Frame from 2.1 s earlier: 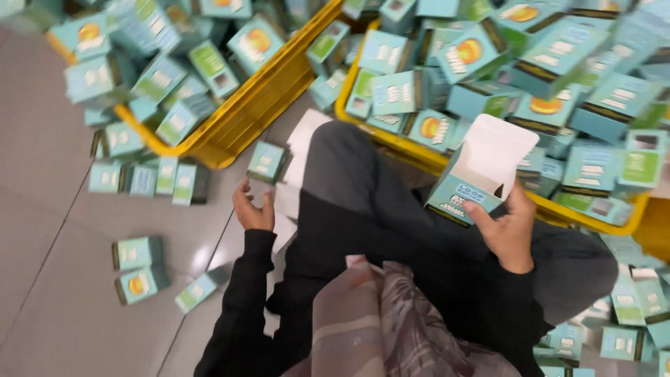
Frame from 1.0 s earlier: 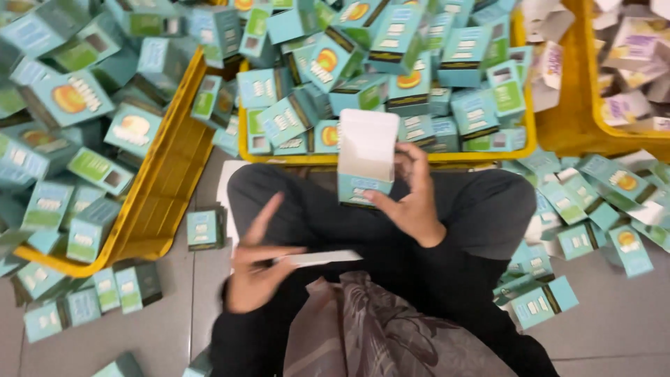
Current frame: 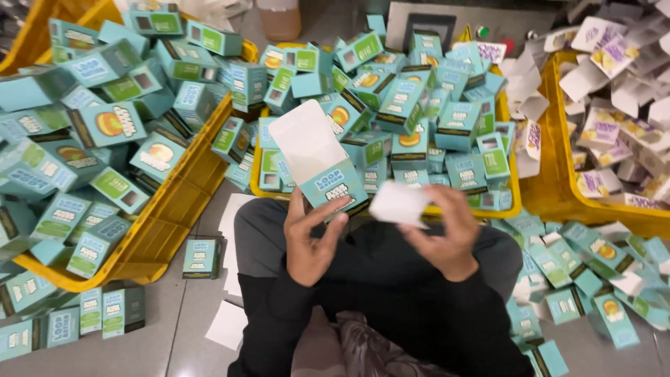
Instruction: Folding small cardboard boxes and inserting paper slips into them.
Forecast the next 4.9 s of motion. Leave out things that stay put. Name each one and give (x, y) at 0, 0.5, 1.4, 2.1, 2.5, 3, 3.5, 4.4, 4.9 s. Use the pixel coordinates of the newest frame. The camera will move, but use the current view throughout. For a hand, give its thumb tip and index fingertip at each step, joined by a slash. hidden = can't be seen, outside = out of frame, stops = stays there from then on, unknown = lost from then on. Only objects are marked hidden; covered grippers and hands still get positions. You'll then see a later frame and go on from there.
teal cardboard box with lid flap: (329, 183) (329, 200) (305, 203) (318, 196) (344, 193) (384, 206) (404, 241) (413, 226) (414, 228)
white paper slip: (399, 203) (364, 186) hidden hidden hidden hidden hidden hidden hidden
left hand: (343, 210)/(349, 198) (322, 216)/(310, 218) (319, 202)/(280, 198) (315, 206)/(289, 195) (344, 212)/(322, 192) (386, 232)/(349, 184) (403, 262)/(390, 208) (433, 260)/(388, 183) (433, 260)/(399, 196)
right hand: (398, 222)/(425, 189) (377, 195)/(361, 187) (328, 205)/(334, 220) (320, 201)/(331, 223) (347, 222)/(335, 212) (422, 219)/(429, 198) (413, 238)/(415, 226) (419, 223)/(438, 185) (424, 226)/(432, 225)

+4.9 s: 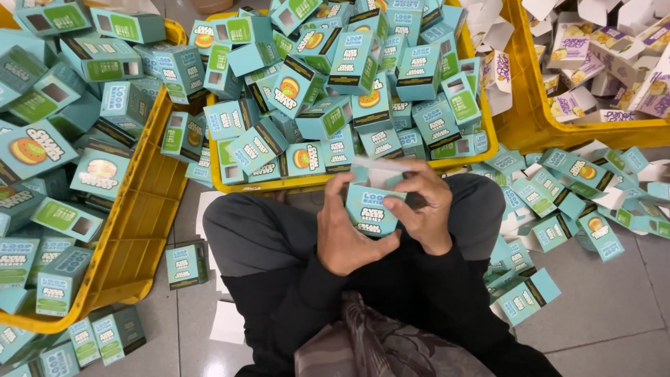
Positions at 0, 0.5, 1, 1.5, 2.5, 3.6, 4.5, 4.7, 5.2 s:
teal cardboard box with lid flap: (374, 204) (391, 201) (396, 199) (400, 194) (328, 209) outside hidden hidden hidden
left hand: (399, 232)/(352, 174) (405, 229)/(353, 168) (411, 230)/(357, 160) (420, 220)/(378, 148) (361, 232)/(310, 185) outside (272, 226)/(229, 212) (296, 236)/(257, 214) (318, 244)/(290, 217)
right hand: (383, 200)/(393, 196) (410, 172)/(401, 162) (414, 178)/(403, 170) (406, 187)/(412, 163) (385, 215)/(388, 175) (394, 203)/(396, 197) (440, 119)/(466, 94) (448, 101)/(476, 84) (489, 120)/(474, 102)

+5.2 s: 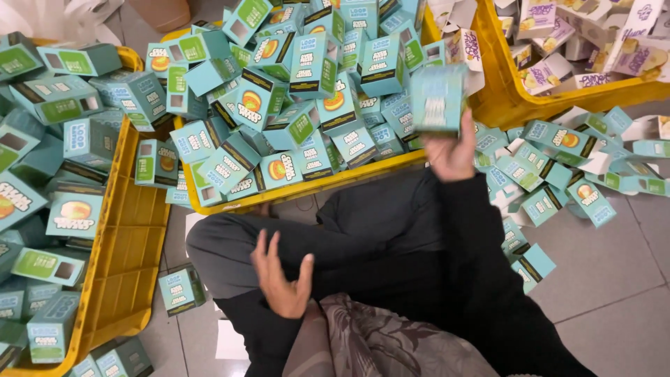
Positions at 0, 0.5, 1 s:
teal cardboard box with green side: (439, 101) (387, 191) (365, 186)
left hand: (310, 255)/(278, 232) (391, 199)/(373, 176) (356, 192)/(359, 164)
right hand: (468, 110)/(452, 92) (411, 166)/(398, 150) (373, 203)/(369, 167)

